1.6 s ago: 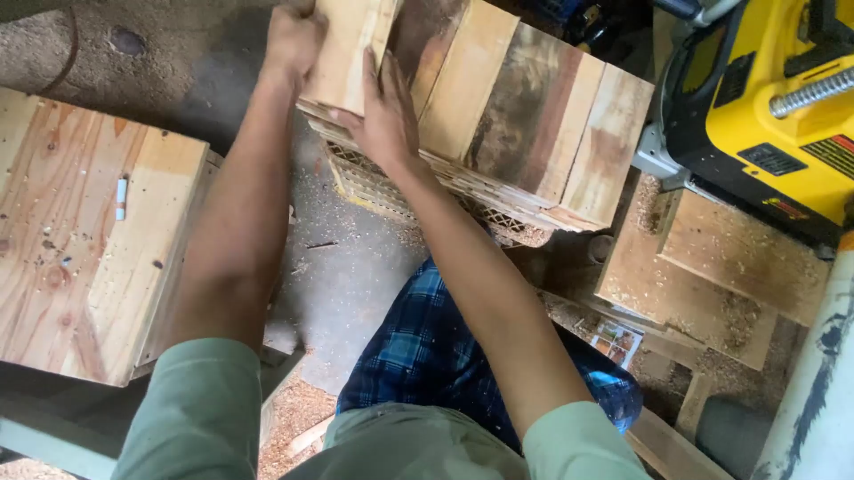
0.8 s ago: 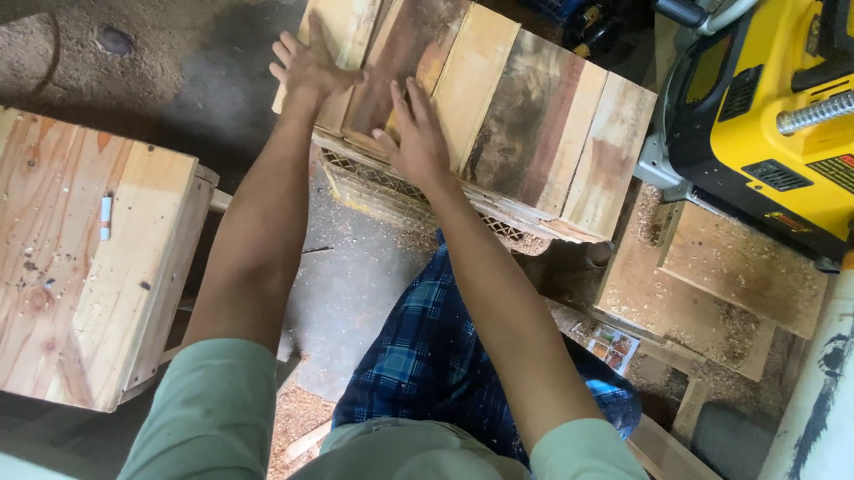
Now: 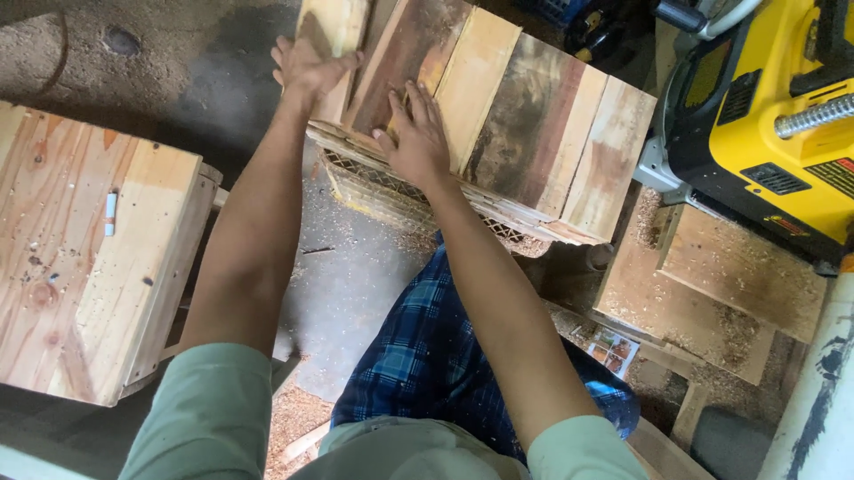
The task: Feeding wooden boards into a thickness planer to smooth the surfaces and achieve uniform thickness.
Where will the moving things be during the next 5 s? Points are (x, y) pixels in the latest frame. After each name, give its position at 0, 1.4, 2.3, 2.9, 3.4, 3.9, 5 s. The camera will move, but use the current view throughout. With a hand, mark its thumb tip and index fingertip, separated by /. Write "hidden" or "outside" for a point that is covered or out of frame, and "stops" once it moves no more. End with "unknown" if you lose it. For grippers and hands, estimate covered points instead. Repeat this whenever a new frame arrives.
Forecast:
pale wooden board: (328, 40) (376, 43) (355, 29) (357, 24) (358, 24) hidden (362, 31)
narrow brown and cream striped board: hidden (348, 17) (413, 66) (412, 67) (411, 67) (351, 37) (327, 31)
left hand: (361, 56)/(299, 23) (343, 64)/(326, 33) (366, 88)/(330, 46) (367, 90)/(327, 50) (365, 90)/(329, 46) (297, 22)/(276, 12) (308, 59)/(300, 39)
right hand: (377, 129)/(394, 90) (371, 79)/(373, 52) (418, 90)/(423, 81) (417, 90)/(420, 82) (417, 90)/(421, 79) (357, 43)/(392, 30) (315, 113)/(323, 61)

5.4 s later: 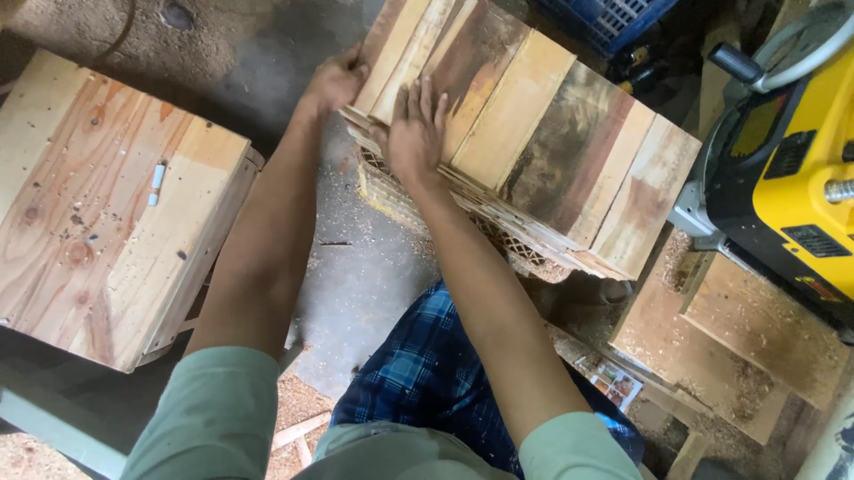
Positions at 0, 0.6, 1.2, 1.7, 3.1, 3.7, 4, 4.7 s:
narrow brown and cream striped board: (387, 47) (393, 38) (391, 31) (391, 28) (380, 48) stops
left hand: (367, 67)/(360, 45) (379, 55)/(373, 62) (389, 71)/(362, 62) (391, 67)/(361, 60) (506, 156)/(507, 120) (702, 331)/(727, 308) (694, 326)/(711, 313) (729, 328)/(744, 306)
right hand: (368, 126)/(402, 86) (371, 126)/(394, 87) (371, 123)/(393, 87) (373, 121)/(395, 84) (513, 186)/(541, 159) (703, 331)/(742, 330) (708, 332)/(738, 332) (747, 324)/(759, 329)

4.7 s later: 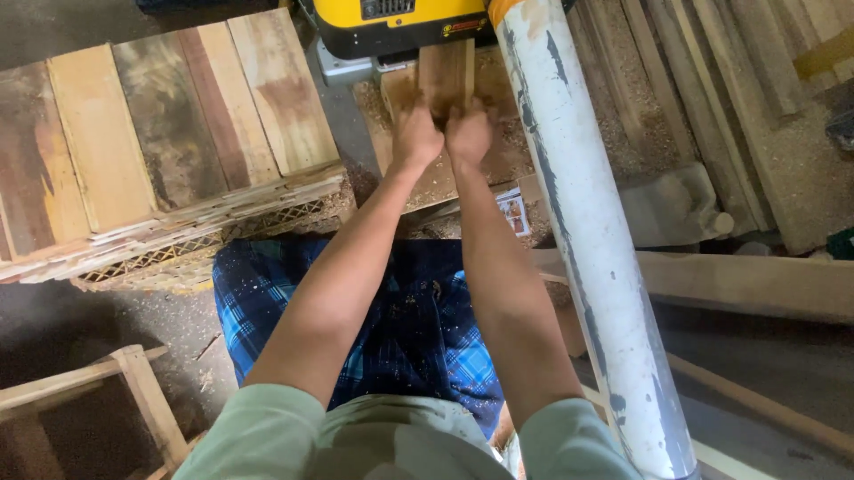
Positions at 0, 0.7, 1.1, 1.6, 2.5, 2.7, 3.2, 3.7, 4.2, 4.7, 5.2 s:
grey-brown streaked board: (446, 80) (437, 130) (447, 140) (448, 70) (194, 124) (58, 167) outside outside outside outside outside
left hand: (437, 125)/(432, 98) (415, 153)/(415, 156) (428, 184)/(421, 164) (413, 102)/(406, 66) (203, 150)/(200, 139) (74, 185)/(90, 175) outside outside outside outside outside
right hand: (455, 107)/(472, 100) (452, 165)/(462, 156) (448, 189)/(453, 173) (449, 101)/(451, 76) (240, 174)/(248, 131) (155, 211)/(149, 161) (32, 236)/(54, 184) outside (9, 267)/outside outside outside

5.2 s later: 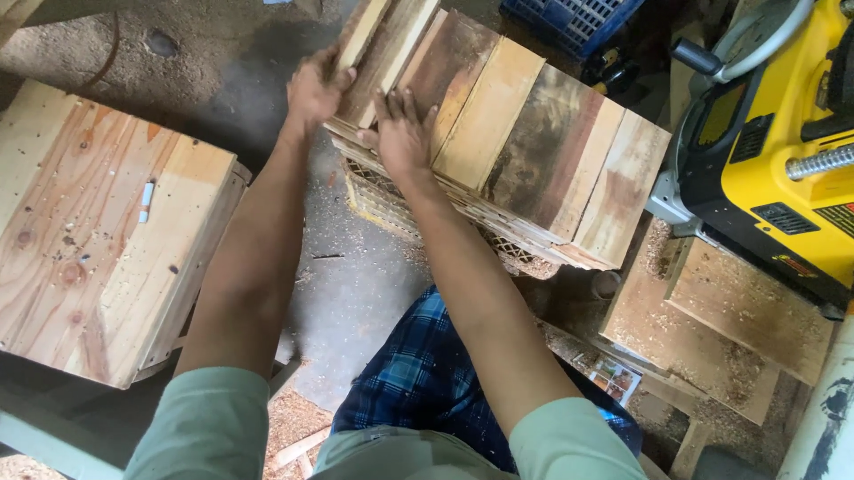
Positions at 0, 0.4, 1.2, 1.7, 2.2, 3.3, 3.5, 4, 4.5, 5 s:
narrow brown and cream striped board: (359, 36) (364, 37) (446, 71) (425, 77) (416, 73) (412, 82) stops
grey-brown streaked board: (388, 60) (388, 60) (388, 60) (381, 54) (376, 51) (369, 51) stops
left hand: (353, 68)/(338, 45) (353, 76)/(342, 41) (419, 127)/(424, 78) (384, 107)/(350, 56) (380, 103)/(350, 55) (365, 105)/(341, 61) (364, 105)/(342, 59) (362, 102)/(343, 60) (434, 146)/(417, 122) (601, 238)/(605, 210)
right hand: (355, 136)/(375, 89) (355, 132)/(374, 85) (426, 116)/(438, 94) (391, 153)/(416, 100) (384, 149)/(407, 97) (381, 144)/(405, 93) (381, 142)/(404, 92) (380, 141)/(404, 93) (423, 179)/(436, 140) (607, 262)/(642, 245)

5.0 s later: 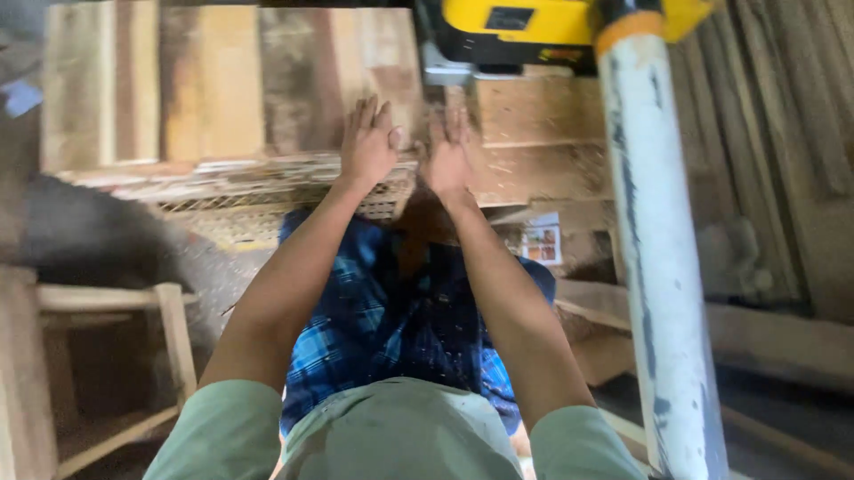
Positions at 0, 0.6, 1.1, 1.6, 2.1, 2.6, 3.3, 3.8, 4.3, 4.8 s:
light board with a large knot: hidden (553, 81) (549, 88) (550, 101) (541, 124) (518, 166) (527, 151) (410, 114) (252, 113) (191, 94)
left hand: (400, 128)/(388, 102) (521, 119)/(518, 94) (540, 114)/(532, 90) (535, 160)/(532, 120) (510, 183)/(506, 162) (489, 207)/(485, 199) (503, 152)/(496, 150) (387, 115)/(391, 116) (235, 156)/(228, 146) (137, 138)/(118, 118)
right hand: (416, 144)/(433, 112) (569, 104)/(592, 92) (546, 103)/(570, 92) (536, 130)/(567, 120) (551, 164)/(562, 163) (523, 199)/(522, 191) (522, 172)/(535, 155) (425, 174)/(426, 155) (278, 139)/(283, 132) (223, 184)/(216, 114)

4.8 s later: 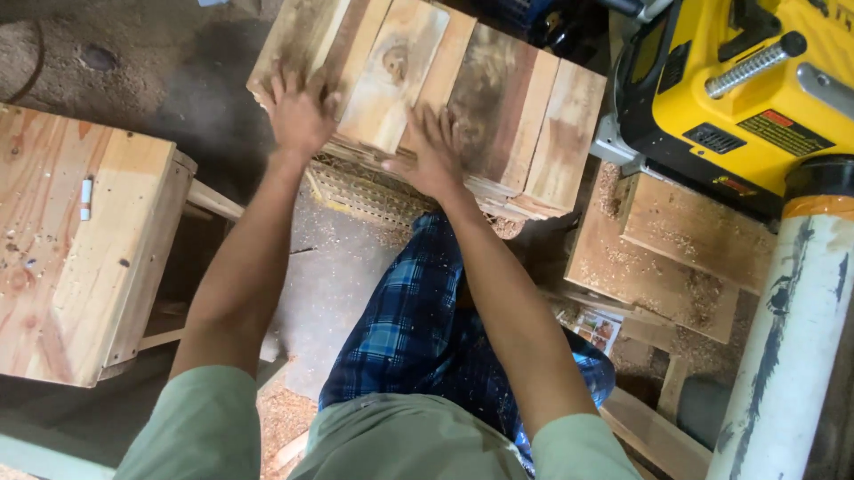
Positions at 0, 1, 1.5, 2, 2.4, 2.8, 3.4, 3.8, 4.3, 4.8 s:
left hand: (337, 94)/(330, 70) (345, 130)/(337, 77) (345, 128)/(338, 77) (354, 121)/(336, 80) (360, 120)/(338, 82) (421, 152)/(407, 115) (598, 233)/(599, 201) (615, 244)/(643, 226) (639, 208)/(670, 200) (630, 201)/(661, 186)
right hand: (382, 163)/(409, 101) (388, 143)/(406, 100) (383, 141)/(403, 98) (383, 141)/(402, 97) (394, 143)/(405, 100) (427, 163)/(435, 131) (603, 243)/(637, 222) (626, 247)/(656, 230) (673, 232)/(697, 208) (632, 209)/(633, 201)

